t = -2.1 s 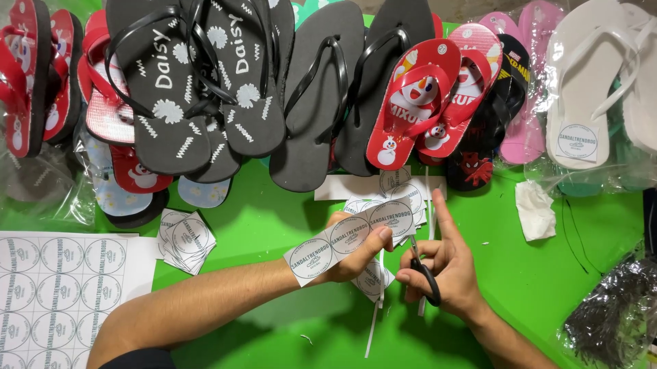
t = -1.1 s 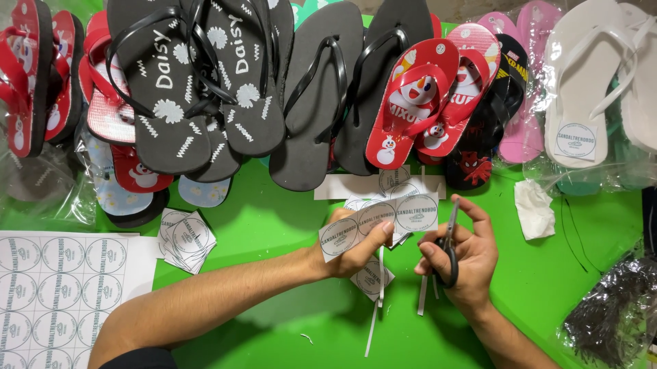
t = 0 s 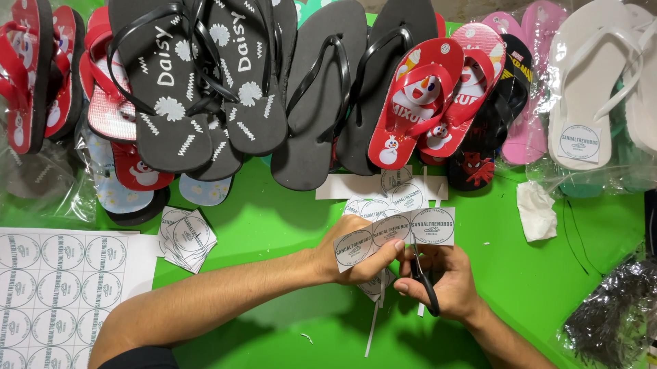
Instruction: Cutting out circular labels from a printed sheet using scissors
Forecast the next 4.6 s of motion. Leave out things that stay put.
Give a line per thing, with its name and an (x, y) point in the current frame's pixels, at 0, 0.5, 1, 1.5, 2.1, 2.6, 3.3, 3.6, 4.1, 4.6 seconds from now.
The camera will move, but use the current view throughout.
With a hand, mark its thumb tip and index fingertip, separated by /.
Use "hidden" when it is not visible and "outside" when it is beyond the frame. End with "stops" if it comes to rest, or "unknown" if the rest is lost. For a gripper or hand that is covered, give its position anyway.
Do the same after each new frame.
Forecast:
black-handled scissors: (423, 279) (422, 277) (423, 277) (422, 275) (422, 273) (423, 273) (436, 267) (435, 263) stops
strip of printed circular labels: (395, 236) (396, 234) (395, 228) (397, 228) (396, 229) (396, 227) (407, 214) stops
left hand: (396, 242)/(388, 257) (402, 241)/(403, 266) (407, 240)/(402, 265) (406, 239)/(403, 264) (405, 237)/(400, 268) (402, 241)/(404, 261) (381, 237)/(404, 231) (390, 218)/(393, 252) (391, 219)/(397, 254) (389, 220)/(388, 258)
right hand: (398, 285)/(410, 250) (396, 284)/(401, 250) (401, 284)/(409, 256) (399, 287)/(410, 261) (399, 287)/(408, 258) (400, 286)/(413, 239) (410, 270)/(416, 241) (411, 268)/(427, 248) (407, 266)/(429, 254) (405, 266)/(422, 241)

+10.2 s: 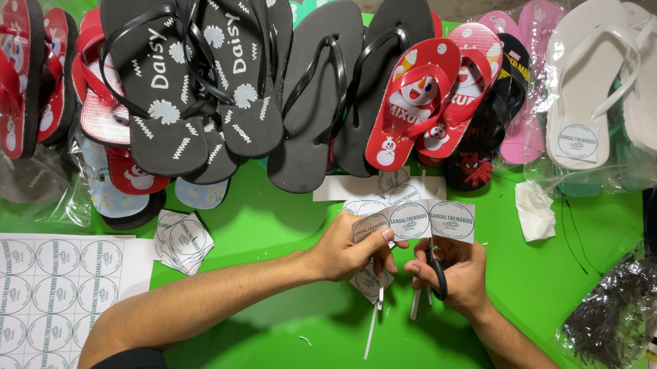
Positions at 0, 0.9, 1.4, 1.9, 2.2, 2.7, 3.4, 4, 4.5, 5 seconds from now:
right hand: (406, 265)/(419, 249) (406, 264)/(419, 244) (407, 265)/(419, 243) (408, 266)/(423, 217) (409, 265)/(425, 216) (407, 263)/(420, 238) (409, 265)/(419, 240) stops

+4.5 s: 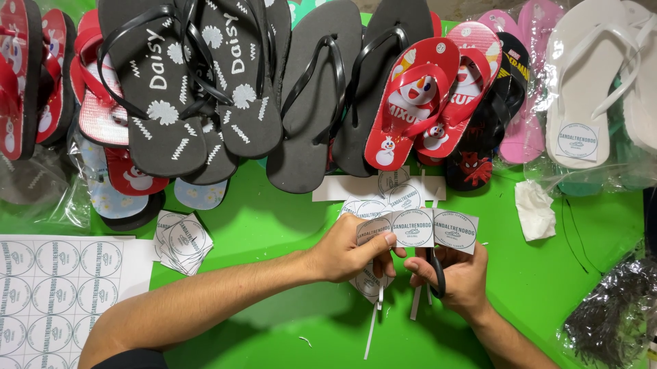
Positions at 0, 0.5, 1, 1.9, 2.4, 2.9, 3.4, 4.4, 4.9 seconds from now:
black-handled scissors: (435, 265) (437, 267) (437, 267) (428, 268) (415, 293) (419, 287) (423, 282) stops
strip of printed circular labels: (414, 228) (414, 228) (415, 229) (384, 220) (379, 212) (384, 213) (398, 223) (404, 230) (404, 230)
single square-cut label: hidden hidden hidden (436, 225) (404, 198) stops
left hand: (395, 238)/(400, 259) (397, 238)/(402, 259) (397, 238)/(401, 260) (383, 227)/(395, 246) (374, 222)/(390, 240) (383, 221)/(385, 248) (395, 238)/(390, 261) stops
right hand: (407, 262)/(418, 246) (410, 263)/(420, 244) (410, 263)/(419, 244) (407, 276)/(401, 244) (399, 316)/(380, 276) (397, 308)/(393, 239) (399, 295)/(411, 238) (395, 292)/(397, 256) (396, 291)/(398, 259)

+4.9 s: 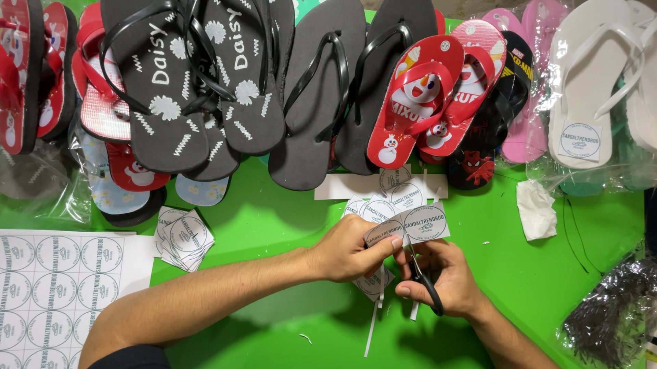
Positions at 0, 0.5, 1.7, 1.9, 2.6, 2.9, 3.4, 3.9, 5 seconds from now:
left hand: (398, 240)/(394, 262) (398, 240)/(394, 262) (399, 238)/(396, 261) (399, 238)/(396, 261) (397, 240)/(395, 261) (391, 232)/(380, 249) (394, 233)/(369, 257) stops
right hand: (397, 289)/(399, 258) (396, 288)/(400, 259) (395, 288)/(399, 249) (394, 289)/(397, 248) (395, 289)/(399, 254) (397, 290)/(398, 248) (399, 291)/(401, 239) (399, 291)/(401, 245) (397, 290)/(401, 247)

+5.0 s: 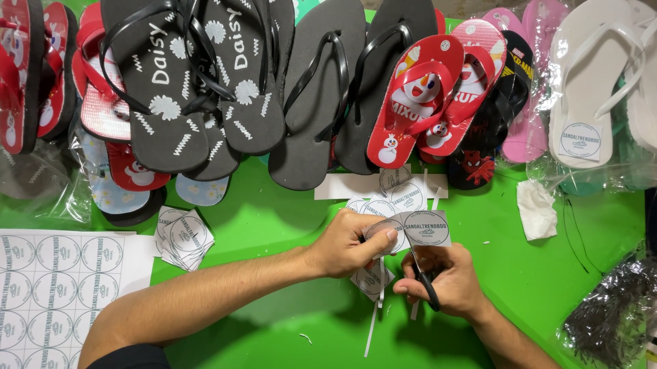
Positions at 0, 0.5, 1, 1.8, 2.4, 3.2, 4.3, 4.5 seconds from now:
right hand: (397, 290)/(400, 247) (396, 292)/(396, 248) (397, 292)/(401, 253) (396, 291)/(407, 263) (396, 291)/(398, 250) (398, 293)/(405, 262) (397, 292)/(404, 256) (396, 292)/(402, 253)

